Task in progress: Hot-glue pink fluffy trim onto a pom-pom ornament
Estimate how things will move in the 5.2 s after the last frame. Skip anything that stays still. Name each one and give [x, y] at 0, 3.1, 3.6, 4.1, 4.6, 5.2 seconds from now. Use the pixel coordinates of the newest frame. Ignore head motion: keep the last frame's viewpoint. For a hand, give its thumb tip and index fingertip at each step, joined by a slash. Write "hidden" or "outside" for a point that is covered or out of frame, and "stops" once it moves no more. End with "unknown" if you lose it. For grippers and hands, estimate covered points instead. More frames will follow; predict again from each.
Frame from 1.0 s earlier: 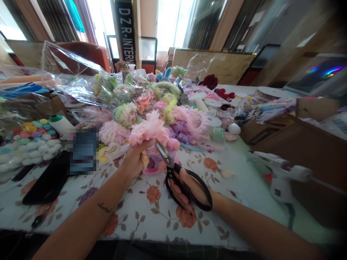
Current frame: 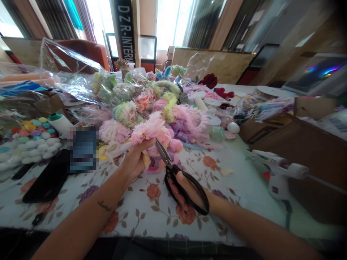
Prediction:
black-handled scissors: [176, 176] [203, 179] stops
pink and yellow yarn strip: [151, 164] [148, 159] [174, 149] [199, 140] hidden hidden
right hand: [175, 171]/[175, 192] [149, 160]/[152, 166] [181, 126]/[184, 133] [209, 116]/[211, 124] [160, 157]/[156, 144] [160, 158]/[152, 147]

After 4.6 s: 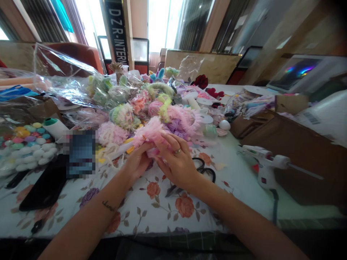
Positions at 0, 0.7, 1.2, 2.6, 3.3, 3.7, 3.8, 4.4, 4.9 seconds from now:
white hot glue gun: [267, 161] [267, 161] [267, 161] [267, 161] [267, 161] [272, 162] [279, 169] [198, 172] [200, 173]
left hand: [156, 142]/[153, 139] [155, 140]/[154, 139] [156, 143]/[152, 142] [155, 143]/[152, 142] [156, 139]/[150, 136] [158, 143]/[153, 137] [158, 143]/[153, 137] [161, 144]/[158, 141] [164, 147]/[161, 142]
right hand: [159, 156]/[154, 143] [158, 157]/[150, 147] [158, 162]/[149, 155] [157, 156]/[151, 149] [267, 179]/[279, 176] [251, 163]/[260, 176] [249, 164]/[249, 173] [180, 178]/[173, 178] [180, 176]/[176, 187]

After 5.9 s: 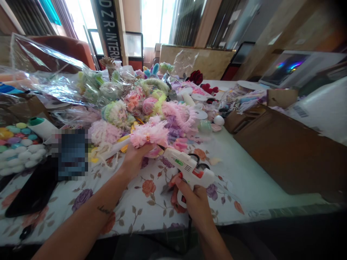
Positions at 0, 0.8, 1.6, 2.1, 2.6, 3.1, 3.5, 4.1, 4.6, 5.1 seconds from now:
pink fluffy pom-pom ornament: [150, 136] [151, 137] [147, 136] [147, 135] [149, 137] [153, 140] [156, 142] stops
white hot glue gun: [190, 169] [190, 168] [191, 169] [262, 150] [254, 149] stops
left hand: [156, 143]/[154, 136] [158, 145]/[156, 136] [151, 139]/[147, 136] [145, 137]/[141, 133] [150, 138]/[145, 134] [157, 144]/[156, 136] [160, 145]/[161, 141] [161, 146]/[160, 139] [160, 149]/[158, 145] [157, 146]/[157, 142]
right hand: [174, 174]/[172, 185] [174, 173]/[172, 184] [177, 177]/[172, 178] [249, 155]/[251, 162] [235, 155]/[238, 162] [162, 143]/[164, 138] [166, 144]/[168, 140] [163, 145]/[166, 140] [161, 147]/[165, 142] [165, 142]/[167, 139]

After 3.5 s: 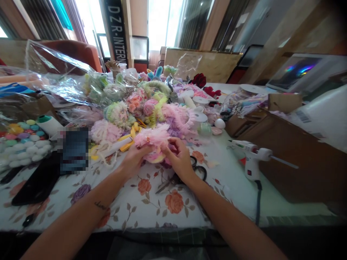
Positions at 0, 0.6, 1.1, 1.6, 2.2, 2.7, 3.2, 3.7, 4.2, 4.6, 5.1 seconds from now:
pink fluffy pom-pom ornament: [153, 142] [153, 143] [151, 143] [153, 142] [151, 143] [152, 143] [150, 143] [156, 142] [158, 146] [159, 149] [163, 144]
left hand: [157, 146]/[158, 141] [157, 146]/[157, 140] [156, 149]/[155, 145] [154, 146]/[154, 142] [155, 147]/[152, 145] [151, 141]/[155, 136] [157, 145]/[157, 140] [145, 133]/[156, 134] [155, 142]/[153, 134] [149, 138]/[150, 137] [143, 138]/[146, 137]
right hand: [162, 145]/[165, 141] [160, 146]/[164, 141] [158, 147]/[162, 143] [161, 143]/[164, 140] [158, 148]/[161, 142] [164, 142]/[164, 140] [160, 149]/[161, 141] [168, 142]/[165, 141] [165, 144]/[162, 138] [163, 148]/[159, 150] [172, 140]/[165, 138]

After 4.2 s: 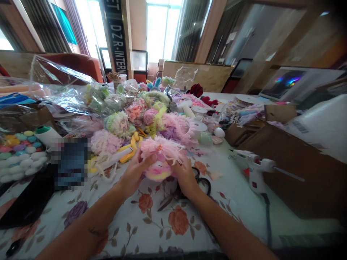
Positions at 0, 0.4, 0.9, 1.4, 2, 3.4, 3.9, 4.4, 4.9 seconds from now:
pink fluffy pom-pom ornament: [160, 158] [160, 160] [164, 156] [171, 156] [165, 156] [149, 148] [151, 148] [157, 159] [155, 154]
left hand: [157, 154]/[154, 144] [150, 149]/[151, 148] [144, 150]/[147, 149] [164, 177]/[165, 149] [155, 152]/[161, 150] [150, 148]/[149, 147] [159, 162]/[147, 144] [154, 154]/[158, 153] [158, 162]/[153, 149]
right hand: [167, 156]/[164, 149] [165, 160]/[160, 162] [174, 152]/[167, 150] [184, 147]/[173, 149] [172, 154]/[167, 151] [143, 193]/[147, 200] [160, 166]/[153, 158] [165, 164]/[157, 152] [162, 163]/[161, 161]

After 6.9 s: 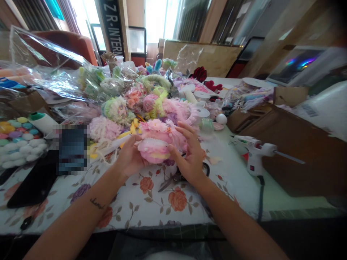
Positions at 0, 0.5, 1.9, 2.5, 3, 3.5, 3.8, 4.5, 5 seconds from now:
left hand: [145, 138]/[155, 137] [153, 133]/[157, 135] [164, 151]/[154, 129] [160, 145]/[160, 138] [158, 149]/[157, 141] [157, 144]/[157, 140] [157, 148]/[157, 139] [157, 147]/[156, 135] [156, 149]/[157, 139]
right hand: [169, 144]/[172, 129] [169, 138]/[166, 141] [166, 144]/[165, 145] [166, 151]/[162, 152] [162, 152]/[161, 151] [164, 151]/[159, 154] [166, 151]/[159, 153] [163, 150]/[158, 152] [166, 153]/[160, 156]

